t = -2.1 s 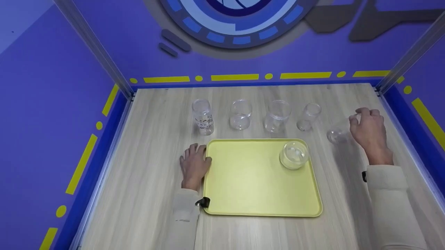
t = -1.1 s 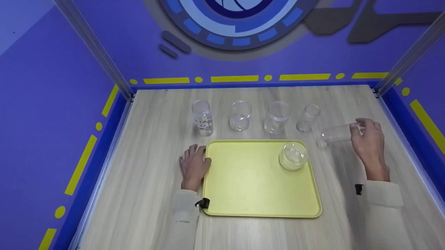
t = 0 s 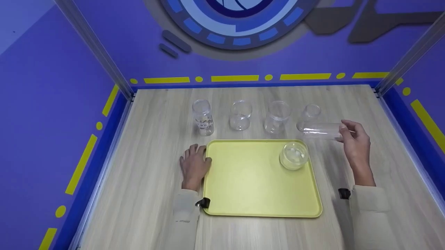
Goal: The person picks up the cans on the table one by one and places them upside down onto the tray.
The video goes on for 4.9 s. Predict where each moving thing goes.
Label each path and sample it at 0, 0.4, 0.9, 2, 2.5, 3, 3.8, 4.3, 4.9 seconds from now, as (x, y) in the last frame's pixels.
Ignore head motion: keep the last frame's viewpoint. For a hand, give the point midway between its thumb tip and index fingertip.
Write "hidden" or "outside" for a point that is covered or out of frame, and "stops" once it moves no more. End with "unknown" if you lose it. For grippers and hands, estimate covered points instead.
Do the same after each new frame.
tall slim clear plastic can: (323, 131) (315, 133) (304, 133) (290, 134) (285, 134) (281, 135) stops
left hand: (210, 154) (210, 154) (210, 154) (210, 154) (210, 154) (212, 149) (223, 137) (235, 134) (250, 132)
right hand: (344, 125) (335, 128) (324, 128) (310, 127) (305, 128) (301, 128) stops

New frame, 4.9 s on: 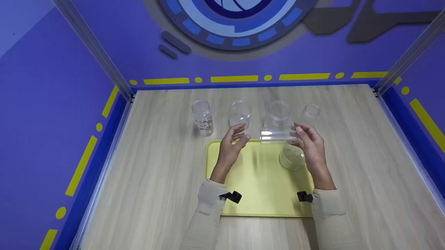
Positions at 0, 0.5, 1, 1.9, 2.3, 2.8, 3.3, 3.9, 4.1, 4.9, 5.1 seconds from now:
tall slim clear plastic can: (279, 135) (276, 135) (276, 135) (276, 136) (275, 136) (267, 136) (258, 137) (247, 138) (245, 138) (235, 142) (233, 143)
left hand: (250, 132) (263, 131) (266, 133) (265, 134) (264, 134) (256, 133) (249, 134) (241, 134) (240, 135) (235, 137) (233, 137)
right hand: (299, 128) (296, 128) (296, 128) (296, 130) (298, 130) (305, 131) (315, 131) (317, 134) (318, 136) (313, 142) (312, 144)

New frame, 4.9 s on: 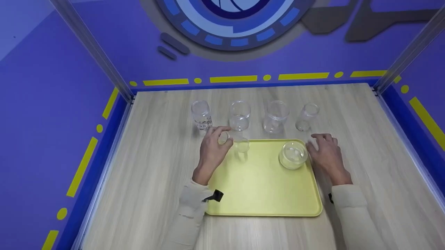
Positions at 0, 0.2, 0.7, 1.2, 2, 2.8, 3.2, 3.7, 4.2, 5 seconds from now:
tall slim clear plastic can: (234, 142) (232, 143) (227, 144) (224, 147) (221, 147) stops
left hand: (234, 137) (233, 137) (230, 137) (228, 138) (228, 141) (228, 142) (229, 142) (230, 142) (228, 132) (216, 115)
right hand: (313, 141) (311, 144) (308, 147) stops

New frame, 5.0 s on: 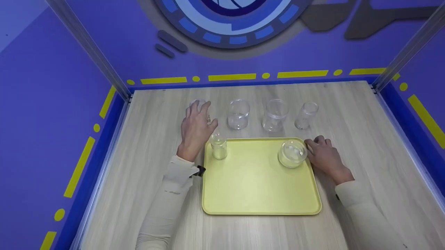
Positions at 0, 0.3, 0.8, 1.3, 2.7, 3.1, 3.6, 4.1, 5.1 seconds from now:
clear can with floral label: (200, 116) (200, 116) (200, 116) (200, 116) (202, 118) (204, 119) (205, 120) (206, 119) (208, 123)
left hand: (215, 114) (214, 110) (213, 105) (212, 106) (209, 109) (208, 110) (205, 111) (203, 111) (198, 116)

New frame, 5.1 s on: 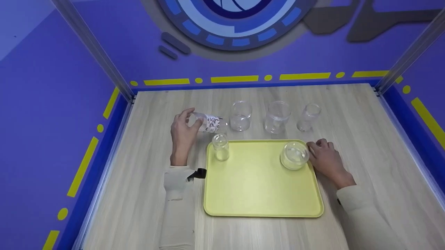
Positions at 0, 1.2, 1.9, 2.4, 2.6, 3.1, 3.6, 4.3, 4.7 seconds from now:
clear can with floral label: (210, 124) (217, 124) (220, 121) (223, 121) (225, 122) (230, 125) (233, 128) stops
left hand: (200, 117) (199, 120) (201, 119) (203, 120) (205, 119) (208, 121) (212, 123) stops

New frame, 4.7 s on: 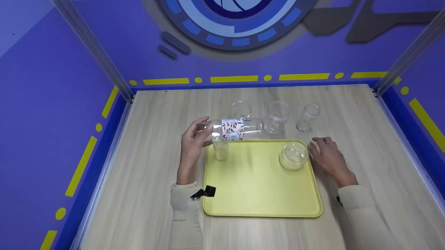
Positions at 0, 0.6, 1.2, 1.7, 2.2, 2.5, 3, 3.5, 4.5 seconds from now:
clear can with floral label: (234, 129) (236, 129) (237, 129) (239, 129) (241, 130) (242, 130) stops
left hand: (213, 125) (214, 125) (216, 124) (218, 125) (220, 125) stops
right hand: (313, 145) (317, 134) (313, 129) (303, 129) (290, 128) (287, 128) (276, 127) (272, 127) (271, 130)

